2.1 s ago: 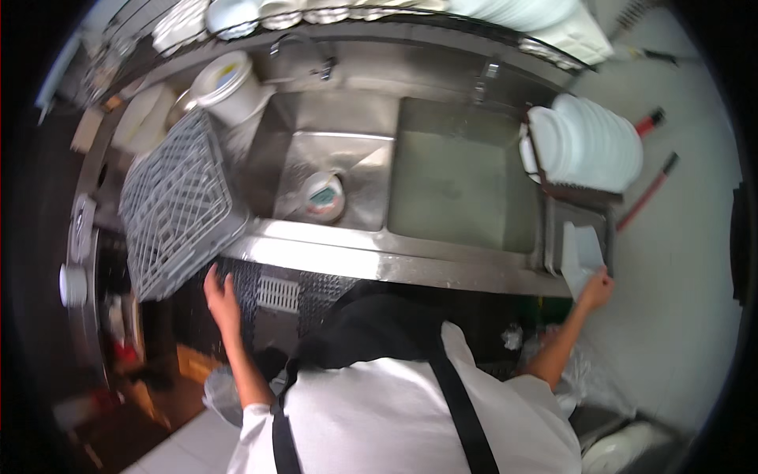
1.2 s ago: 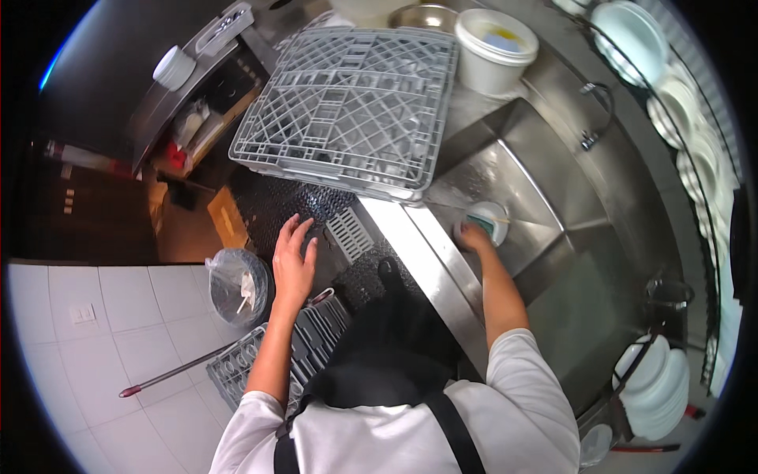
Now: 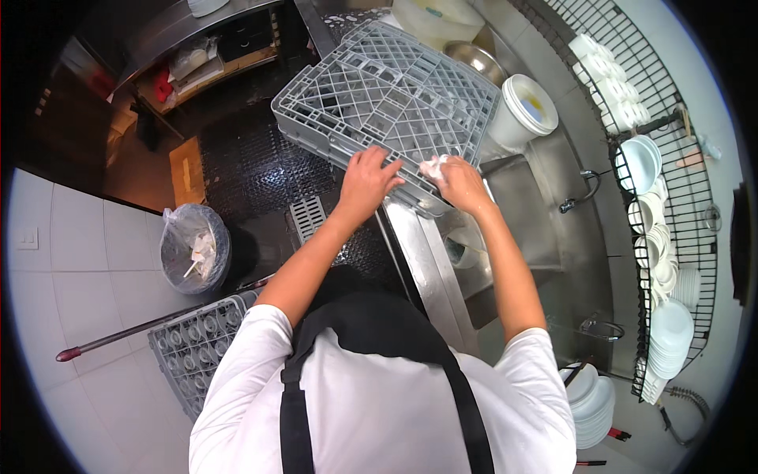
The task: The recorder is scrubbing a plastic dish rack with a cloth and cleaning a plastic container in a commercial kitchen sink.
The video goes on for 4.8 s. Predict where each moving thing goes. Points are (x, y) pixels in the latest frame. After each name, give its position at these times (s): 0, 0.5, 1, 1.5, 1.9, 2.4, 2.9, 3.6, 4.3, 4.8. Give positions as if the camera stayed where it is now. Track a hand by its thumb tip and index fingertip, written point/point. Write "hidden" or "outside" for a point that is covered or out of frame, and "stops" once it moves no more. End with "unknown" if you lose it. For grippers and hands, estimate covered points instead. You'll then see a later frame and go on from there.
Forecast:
pink soapy cloth: (435, 168) (441, 182) (446, 194) (478, 182) (424, 184) (433, 186) (444, 185) (447, 166) (444, 187) (458, 179)
right hand: (437, 180)/(433, 170) (453, 193)/(448, 189) (449, 199)/(438, 197) (501, 168)/(497, 162) (426, 195)/(426, 180) (430, 190)/(438, 190) (454, 193)/(450, 189) (438, 172)/(451, 168) (436, 186)/(444, 187) (455, 174)/(455, 167)

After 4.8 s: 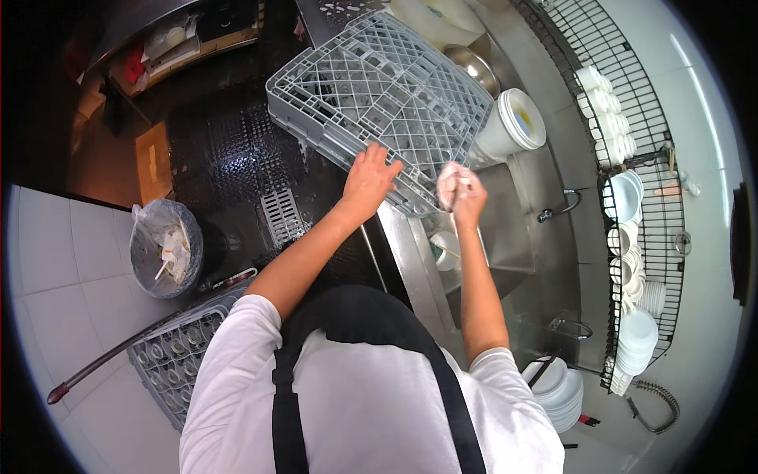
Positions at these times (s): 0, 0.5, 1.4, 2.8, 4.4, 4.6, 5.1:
pink soapy cloth: (450, 184) (485, 180) (426, 204) (470, 187) (524, 207) (528, 223) (507, 234)
left hand: (392, 186)/(395, 169) (405, 193)/(411, 168) (405, 199)/(418, 177) (411, 202)/(418, 174) (493, 195)/(488, 186) (508, 202)/(506, 204) (513, 233)/(515, 217)
right hand: (448, 178)/(448, 171) (509, 163)/(488, 154) (413, 189)/(419, 195) (463, 198)/(458, 183) (550, 201)/(545, 195) (558, 227)/(551, 216) (521, 238)/(523, 220)

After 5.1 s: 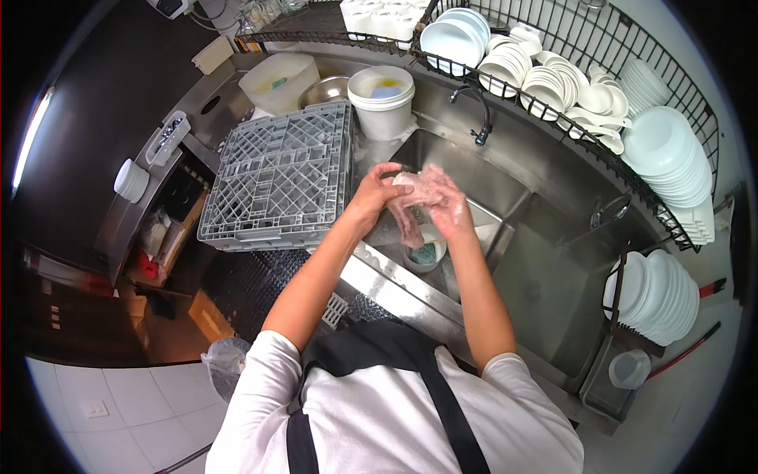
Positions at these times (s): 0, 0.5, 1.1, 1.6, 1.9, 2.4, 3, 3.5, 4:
pink soapy cloth: (417, 193) (422, 215) (417, 241) (411, 185) (411, 190) (332, 209) (339, 203) (329, 203) (326, 196)
left hand: (410, 190)/(404, 173) (420, 195)/(426, 185) (408, 211)/(409, 204) (395, 204)/(391, 174) (406, 184)/(410, 165) (296, 211)/(293, 204) (300, 213)/(298, 214) stops
right hand: (437, 183)/(432, 165) (437, 195)/(418, 194) (427, 212)/(410, 227) (406, 188)/(416, 183) (403, 160)/(411, 146) (320, 201)/(318, 205) (322, 207)/(334, 212) (328, 208)/(337, 209) (334, 200)/(341, 199)

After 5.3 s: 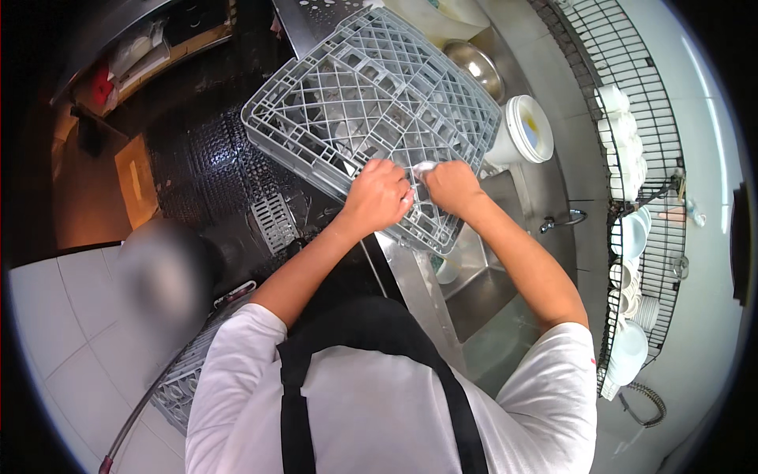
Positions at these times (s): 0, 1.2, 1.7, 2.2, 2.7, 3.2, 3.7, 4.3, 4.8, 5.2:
gray plastic dish rack: (374, 122) (380, 118) (388, 121) (381, 121) (376, 121) (373, 122) (375, 123) (372, 121) (391, 121) (392, 119)
pink soapy cloth: (424, 171) (430, 192) (419, 181) (430, 170) (431, 175) (438, 173) (443, 178) (445, 186) (433, 191) (424, 185)
right hand: (434, 188)/(435, 184) (417, 174)/(419, 179) (428, 195)/(428, 191) (446, 185)/(442, 180) (441, 187)/(442, 187) (453, 189)/(453, 187) (459, 194)/(450, 182) (460, 200)/(453, 192) (424, 186)/(427, 199) (424, 168)/(417, 172)

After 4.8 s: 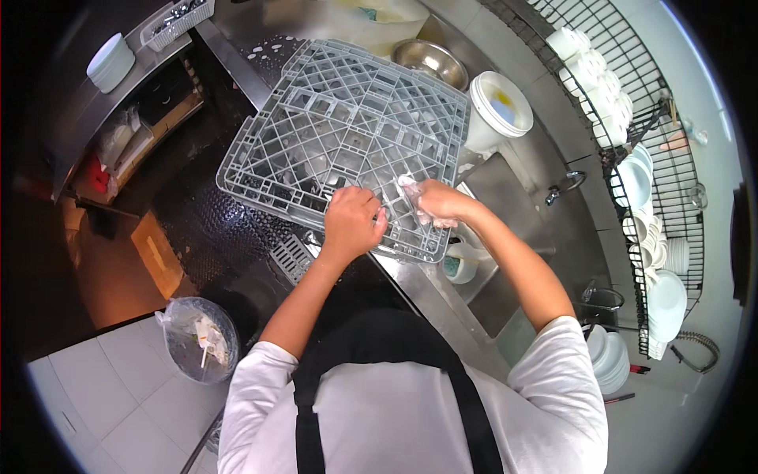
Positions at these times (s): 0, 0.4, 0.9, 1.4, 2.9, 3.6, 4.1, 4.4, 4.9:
pink soapy cloth: (417, 198) (408, 195) (394, 178) (433, 172) (394, 194) (391, 157) (383, 157) (390, 173) (388, 189)
left hand: (382, 213)/(376, 209) (382, 211)/(375, 206) (382, 209)/(376, 205) (382, 209)/(377, 207) (372, 193)/(365, 168) stops
right hand: (406, 196)/(413, 207) (403, 179)/(397, 184) (408, 189)/(400, 184) (438, 180)/(437, 179) (385, 175)/(377, 184) (409, 164)/(407, 162) (394, 167)/(395, 163) (377, 157)/(376, 167) (375, 175)/(377, 177)

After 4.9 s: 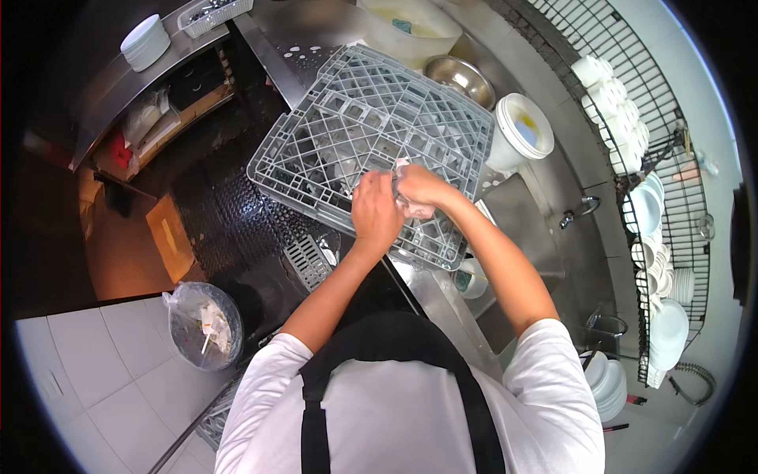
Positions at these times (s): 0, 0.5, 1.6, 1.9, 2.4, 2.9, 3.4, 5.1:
pink soapy cloth: (410, 199) (426, 186) (414, 173) (416, 175) (420, 222) (413, 229) (393, 219) (439, 239)
left hand: (394, 201)/(391, 177) (397, 200)/(391, 174) (396, 201)/(391, 175) (393, 199)/(387, 174) (380, 197)/(381, 183) (386, 236)/(378, 212) (386, 234)/(381, 211) (377, 233)/(378, 211)
right hand: (399, 184)/(400, 187) (421, 168)/(417, 162) (416, 172)/(418, 169) (423, 193)/(425, 186) (427, 244)/(416, 238) (423, 238)/(420, 234) (413, 229)/(410, 224) (456, 252)/(433, 246)

